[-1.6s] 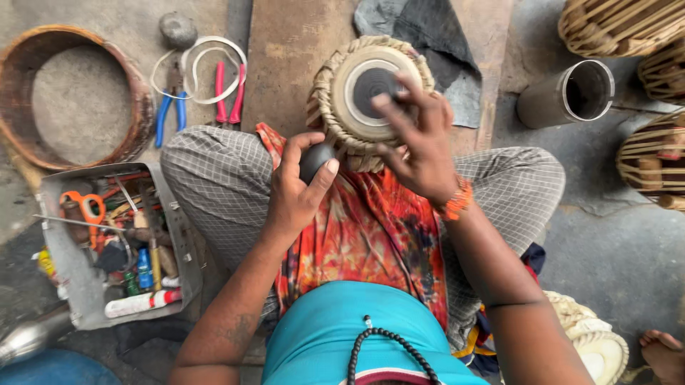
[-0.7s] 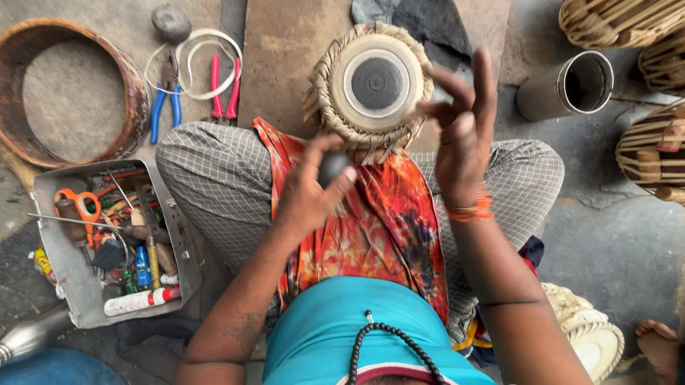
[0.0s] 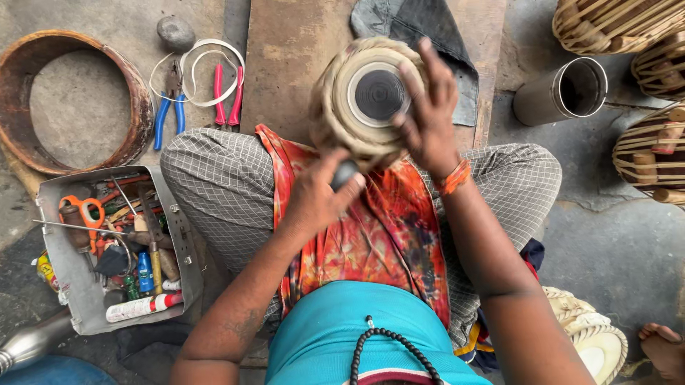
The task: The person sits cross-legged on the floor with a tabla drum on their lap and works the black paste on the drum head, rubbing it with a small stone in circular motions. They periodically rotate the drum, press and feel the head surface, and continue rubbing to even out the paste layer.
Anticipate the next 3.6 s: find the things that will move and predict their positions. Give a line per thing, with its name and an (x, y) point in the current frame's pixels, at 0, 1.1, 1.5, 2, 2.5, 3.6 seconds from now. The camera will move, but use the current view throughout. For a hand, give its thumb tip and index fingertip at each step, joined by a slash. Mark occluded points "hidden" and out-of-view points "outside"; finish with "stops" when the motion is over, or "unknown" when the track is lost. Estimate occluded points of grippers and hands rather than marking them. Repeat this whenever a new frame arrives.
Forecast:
small tabla drum with black-centred head: (370, 101) (373, 100) (376, 104) (377, 93) (379, 85) (381, 99)
smooth black rubbing stone: (344, 174) (329, 136) (316, 139) (338, 136) (345, 127) (313, 138)
left hand: (362, 179)/(347, 151) (346, 138)/(335, 104) (331, 140)/(318, 116) (372, 153)/(329, 83) (376, 142)/(333, 69) (350, 139)/(315, 94)
right hand: (393, 115)/(401, 64) (380, 145)/(390, 96) (374, 147)/(379, 100) (390, 128)/(407, 74) (383, 128)/(380, 85) (393, 142)/(456, 71)

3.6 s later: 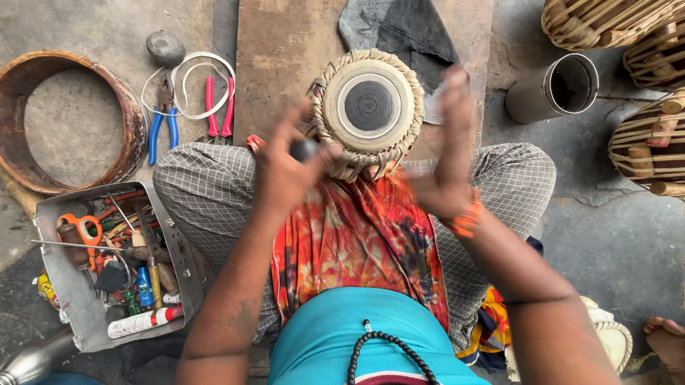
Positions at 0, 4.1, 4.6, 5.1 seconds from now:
small tabla drum with black-centred head: (366, 111) (350, 106) stops
smooth black rubbing stone: (303, 150) (294, 86) stops
left hand: (339, 149)/(303, 105) (307, 57)/(288, 60) stops
right hand: (380, 152)/(439, 81) (384, 158)/(381, 106) (375, 174)/(369, 118) (373, 166)/(374, 113)

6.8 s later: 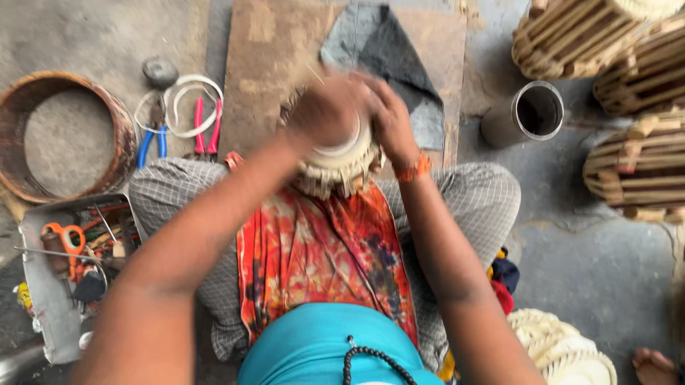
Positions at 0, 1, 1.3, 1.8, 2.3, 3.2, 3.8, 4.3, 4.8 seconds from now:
small tabla drum with black-centred head: (336, 144) (325, 126) (329, 136) (332, 141) (330, 142) (326, 145) (323, 136) (326, 146) (326, 130)
left hand: (366, 93)/(372, 79) (379, 117)/(381, 112) (370, 119)/(373, 118) (379, 104)/(375, 105) (367, 109)/(369, 112) (372, 102)/(364, 97) (379, 116)/(366, 115) (365, 95)/(356, 97) (372, 105)/(372, 100)
right hand: (366, 92)/(354, 73) (370, 97)/(356, 80) (376, 98)/(364, 83) (376, 100)/(365, 90) (375, 104)/(365, 93) (369, 98)/(362, 93) (368, 99)/(358, 89) (369, 97)/(361, 94) (375, 101)/(365, 92)

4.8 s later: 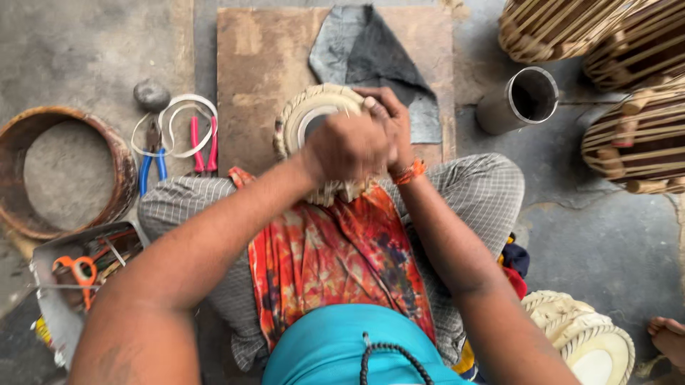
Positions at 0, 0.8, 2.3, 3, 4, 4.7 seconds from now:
small tabla drum with black-centred head: (323, 137) (333, 153) (332, 146) (328, 144) (329, 150) (329, 151)
left hand: (367, 110)/(367, 105) (386, 101)/(373, 100) (359, 127)/(357, 122) (372, 130)/(364, 128) (388, 124)/(381, 116) (380, 122)/(374, 117)

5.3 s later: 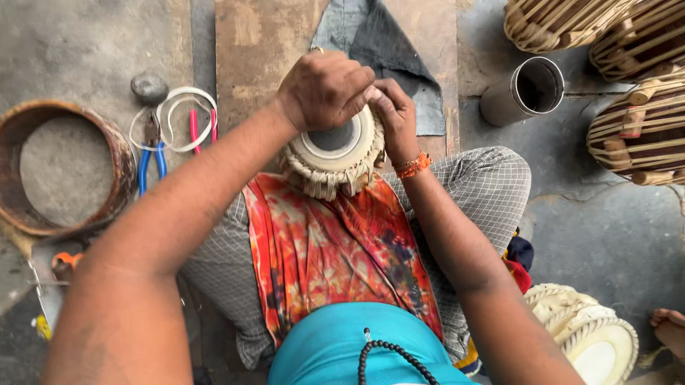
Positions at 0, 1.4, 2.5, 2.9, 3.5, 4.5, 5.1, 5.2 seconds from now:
left hand: (377, 104)/(370, 95) (374, 104)/(361, 101) (385, 106)/(372, 102) (398, 91)/(387, 56) (323, 83)/(339, 76) (322, 85)/(326, 80) (328, 87)/(341, 80) (324, 83)/(340, 80)
right hand: (374, 93)/(364, 89) (376, 92)/(366, 87) (379, 94)/(368, 90) (356, 130)/(365, 90) (307, 105)/(313, 101) (317, 105)/(335, 102) (304, 113)/(323, 107) (333, 125)/(332, 111)

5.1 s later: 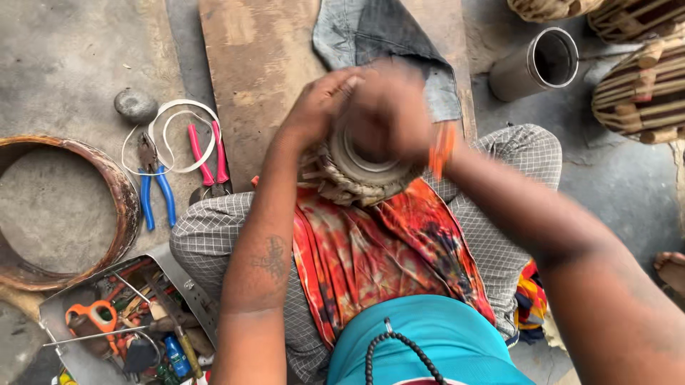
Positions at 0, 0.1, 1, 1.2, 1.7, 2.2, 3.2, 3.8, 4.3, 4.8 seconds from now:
small tabla drum with black-centred head: (364, 152) (371, 149) (366, 141) (379, 133) (362, 152) (368, 138) (367, 150) (360, 144) (378, 127) (372, 132)
left hand: (362, 85)/(371, 75) (355, 80)/(367, 75) (341, 76)/(339, 74) (343, 77)/(338, 81) (342, 72)/(333, 73) (334, 70)/(325, 81) (342, 80)/(353, 76) (345, 75)/(351, 73) (340, 75)/(328, 77) (349, 81)/(359, 71)
right hand: (341, 116)/(361, 108) (362, 124)/(360, 108) (351, 115)/(366, 107) (349, 111)/(365, 103) (344, 98)/(360, 94) (342, 102)/(360, 95) (325, 118)/(343, 109) (356, 109)/(374, 106) (359, 145)/(364, 131) (332, 153)/(354, 141)

